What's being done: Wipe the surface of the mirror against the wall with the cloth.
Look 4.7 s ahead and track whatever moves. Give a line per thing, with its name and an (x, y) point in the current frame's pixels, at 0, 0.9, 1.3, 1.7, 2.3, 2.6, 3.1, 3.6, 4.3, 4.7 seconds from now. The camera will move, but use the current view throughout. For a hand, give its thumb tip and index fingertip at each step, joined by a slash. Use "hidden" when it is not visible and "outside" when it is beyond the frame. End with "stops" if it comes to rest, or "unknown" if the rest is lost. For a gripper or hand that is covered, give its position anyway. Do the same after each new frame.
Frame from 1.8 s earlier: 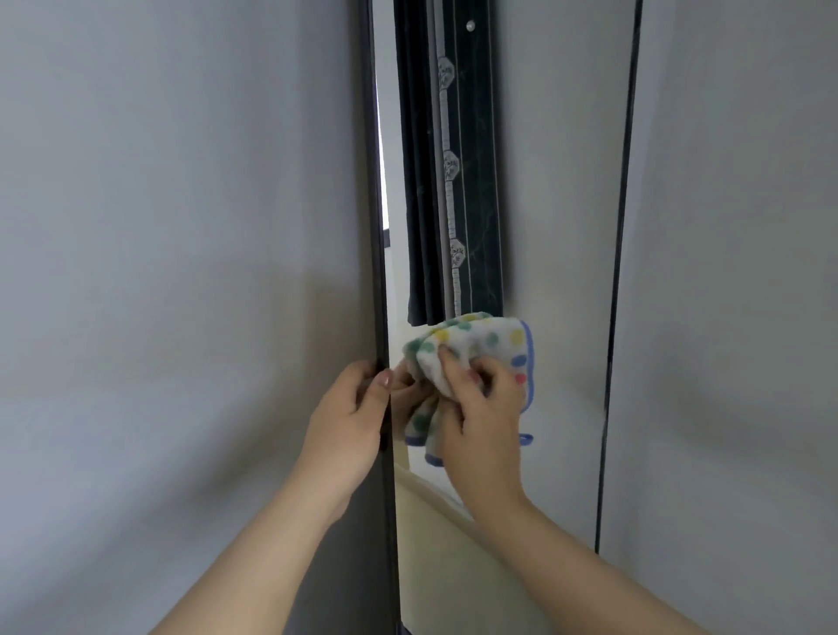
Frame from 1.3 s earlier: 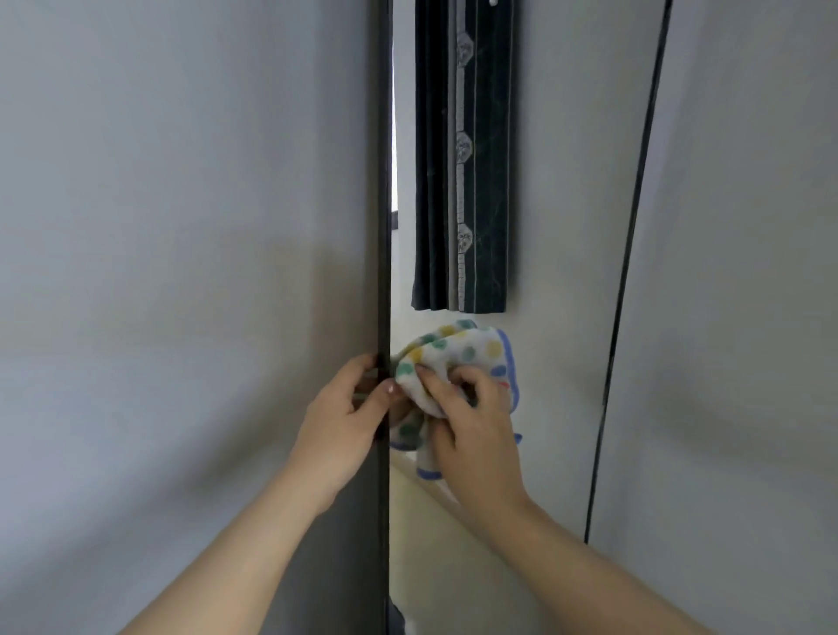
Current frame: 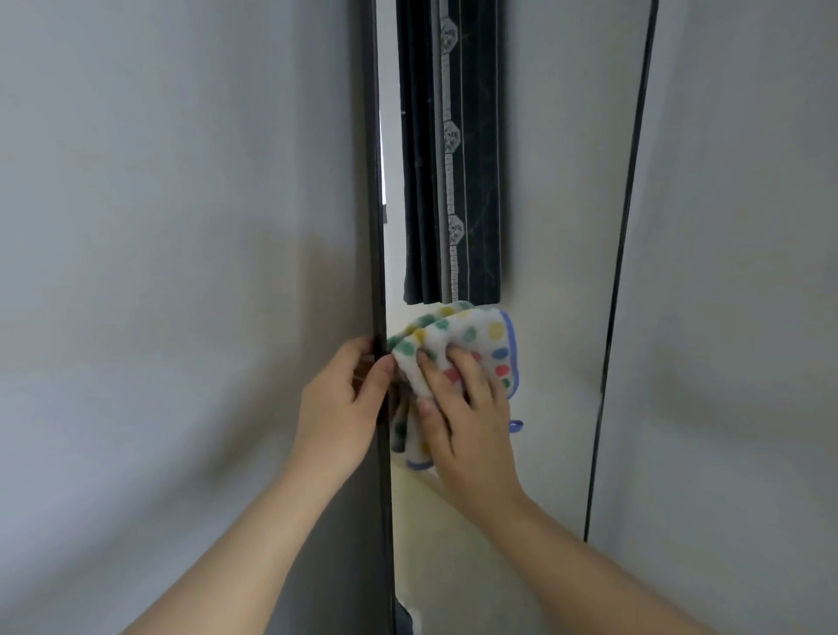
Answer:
white polka-dot cloth with blue trim: (461, 363) (525, 367) (563, 377) (591, 401) (588, 386) (507, 387) (497, 352) (454, 453) (459, 428) (467, 433)
left hand: (387, 351)/(393, 344) (382, 350)/(381, 332) (376, 354)/(372, 335) (379, 356)/(380, 338) (380, 354)/(382, 339) (382, 366)/(384, 350) (385, 374)/(393, 369) (392, 402)/(408, 405) (388, 417)/(403, 414) (383, 413)/(395, 406)
right hand: (426, 391)/(421, 348) (509, 362)/(505, 350) (549, 362)/(551, 355) (581, 374)/(584, 380) (567, 361)/(586, 352) (478, 412)/(475, 370) (469, 360)/(473, 316) (430, 492)/(412, 446) (432, 486)/(421, 441) (442, 479)/(434, 427)

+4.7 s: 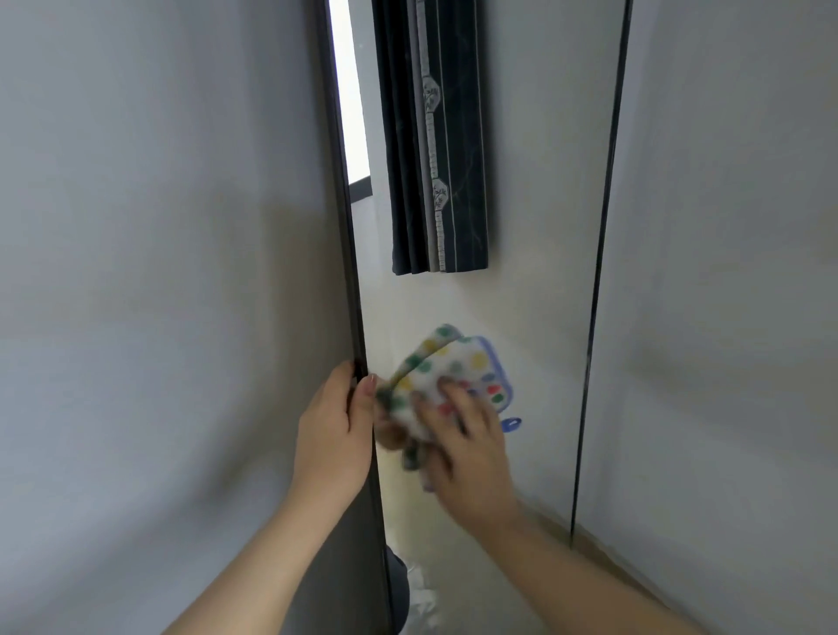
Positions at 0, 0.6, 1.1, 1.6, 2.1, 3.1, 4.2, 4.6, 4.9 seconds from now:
white polka-dot cloth with blue trim: (452, 390) (508, 376) (476, 376) (575, 307) (584, 349) (461, 355) (435, 391) (456, 398) (463, 401)
left hand: (365, 373)/(377, 367) (361, 373)/(365, 354) (364, 373)/(367, 353) (367, 371)/(378, 361) (363, 374)/(378, 369) (363, 372)/(375, 369) (372, 391)/(385, 381) (369, 390)/(387, 384) (368, 400)/(379, 405)
right hand: (428, 437)/(418, 386) (462, 385)/(473, 352) (450, 397)/(444, 366) (560, 289)/(563, 290) (567, 326)/(568, 325) (435, 359)/(430, 336) (404, 422)/(396, 394) (424, 425)/(417, 403) (434, 420)/(430, 394)

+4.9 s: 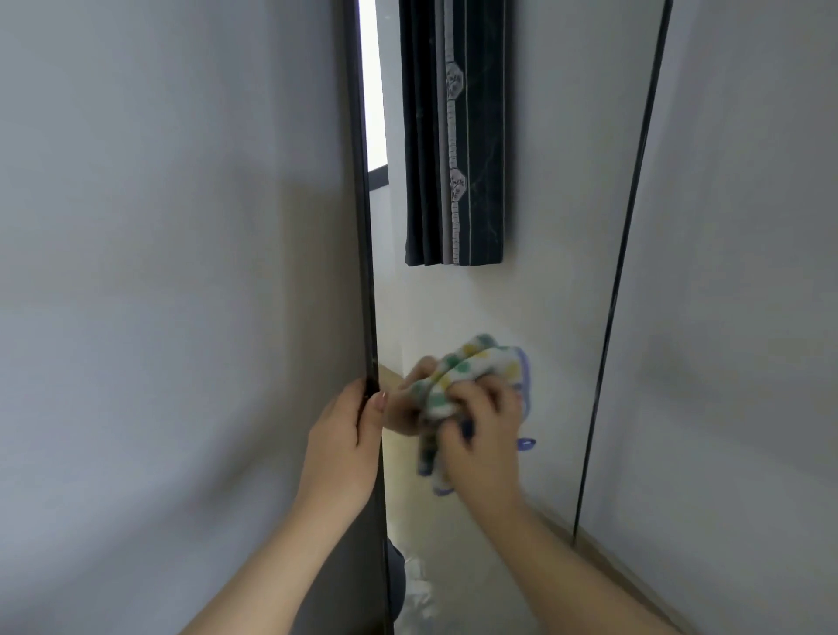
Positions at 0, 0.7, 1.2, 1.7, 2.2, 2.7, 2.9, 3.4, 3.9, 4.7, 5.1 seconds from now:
white polka-dot cloth with blue trim: (475, 397) (518, 398) (530, 462) (572, 401) (579, 407) (524, 403) (456, 417) (479, 389) (448, 419) (459, 460) (444, 379)
left hand: (378, 389)/(389, 395) (379, 391)/(385, 406) (385, 398)/(393, 422) (379, 393)/(379, 418) (380, 393)/(379, 414) (375, 391)/(375, 406) (380, 394)/(375, 421) (380, 403)/(382, 408) (388, 426)/(394, 437) (388, 446)/(397, 448) (372, 436)/(397, 431)
right hand: (444, 415)/(441, 388) (512, 376)/(515, 361) (551, 431)/(542, 428) (571, 362)/(557, 376) (591, 375)/(570, 384) (501, 390)/(517, 362) (411, 458)/(430, 406) (435, 404)/(448, 360) (398, 449)/(405, 411) (432, 459)/(438, 425) (413, 379)/(414, 343)

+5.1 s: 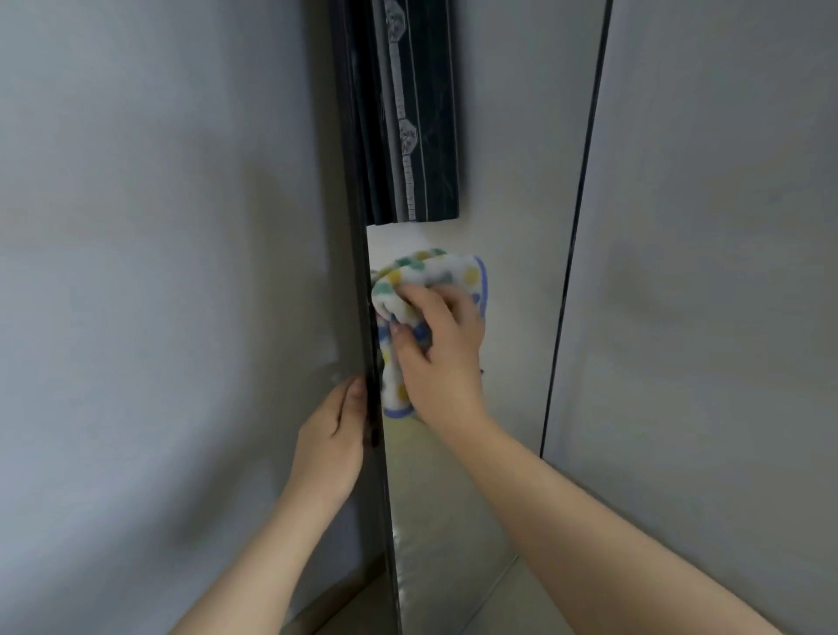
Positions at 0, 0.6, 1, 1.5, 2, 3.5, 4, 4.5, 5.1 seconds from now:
white polka-dot cloth with blue trim: (427, 314) (407, 393) (417, 408) (428, 443) (452, 430) (508, 398) (510, 436) (521, 432) (484, 412)
left hand: (361, 377)/(383, 371) (345, 371)/(376, 380) (358, 372)/(382, 377) (380, 399)/(378, 402) (379, 413)/(370, 421) (386, 426)/(386, 437) stops
right hand: (398, 317)/(395, 283) (376, 420)/(364, 390) (392, 437)/(379, 406) (415, 470)/(404, 441) (439, 420)/(449, 397) (517, 356)/(495, 369) (530, 388)/(499, 393) (524, 401)/(517, 402) (467, 424)/(464, 398)

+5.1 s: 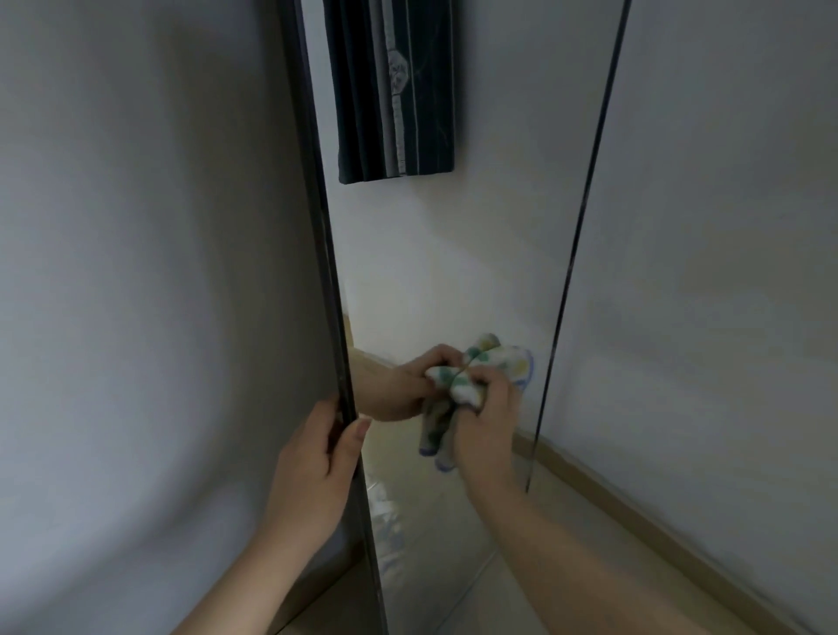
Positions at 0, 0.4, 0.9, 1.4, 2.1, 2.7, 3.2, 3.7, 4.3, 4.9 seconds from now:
white polka-dot cloth with blue trim: (484, 390) (418, 428) (392, 367) (406, 481) (435, 446) (413, 536) (422, 518) (455, 507) (447, 510) (521, 419)
left hand: (362, 414)/(365, 421) (364, 417)/(365, 416) (300, 390)/(341, 391) (362, 413)/(363, 402) (374, 460)/(374, 473) (368, 471)/(369, 485) (368, 481)/(367, 488) (376, 495)/(372, 516) (373, 498)/(369, 501) (381, 494)/(374, 510)
right hand: (464, 405)/(461, 375) (397, 464)/(392, 424) (360, 424)/(347, 366) (382, 515)/(375, 470) (416, 460)/(420, 429) (402, 508)/(400, 500) (422, 487)/(424, 485) (446, 481)/(449, 480) (437, 496)/(443, 490) (521, 392)/(518, 384)

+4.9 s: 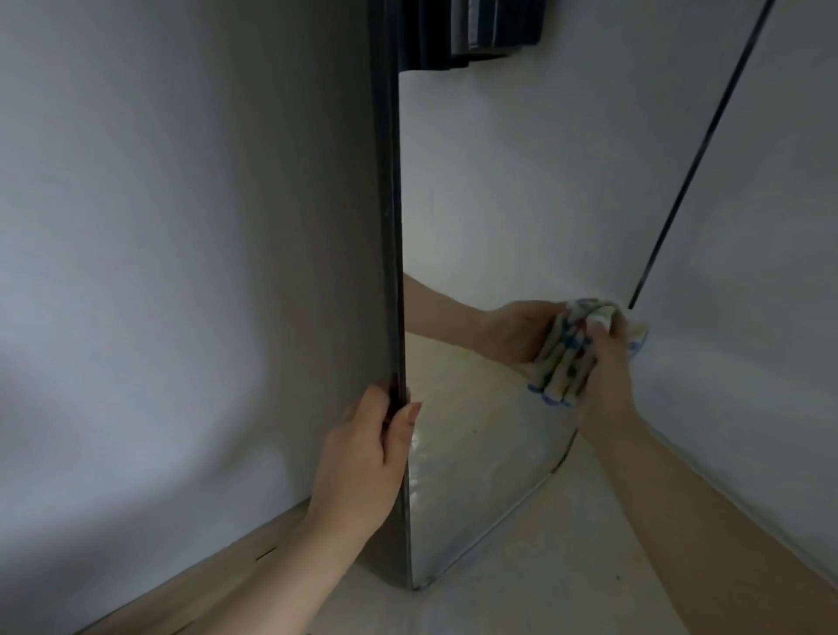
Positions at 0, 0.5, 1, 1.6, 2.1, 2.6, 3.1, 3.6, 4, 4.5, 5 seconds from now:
white polka-dot cloth with blue trim: (591, 348) (600, 358) (600, 364) (514, 443) (472, 449) (440, 458) (439, 485) (512, 442) (478, 463) (471, 456) (454, 483)
left hand: (420, 397)/(408, 417) (420, 404)/(408, 417) (414, 410)/(406, 420) (418, 401)/(399, 429) (410, 411)/(410, 419) (411, 423)/(415, 429) (414, 444)/(420, 445) (420, 463)/(415, 461) (419, 461)/(417, 461) (413, 470)/(421, 486) (413, 470)/(422, 482)
right hand: (598, 315)/(591, 308) (611, 329)/(590, 331) (592, 336)/(562, 349) (514, 444)/(501, 436) (449, 452)/(438, 438) (419, 474)/(417, 448) (418, 509)/(417, 485) (527, 416)/(528, 407) (468, 444)/(470, 433) (459, 447)/(463, 435) (426, 486)/(432, 469)

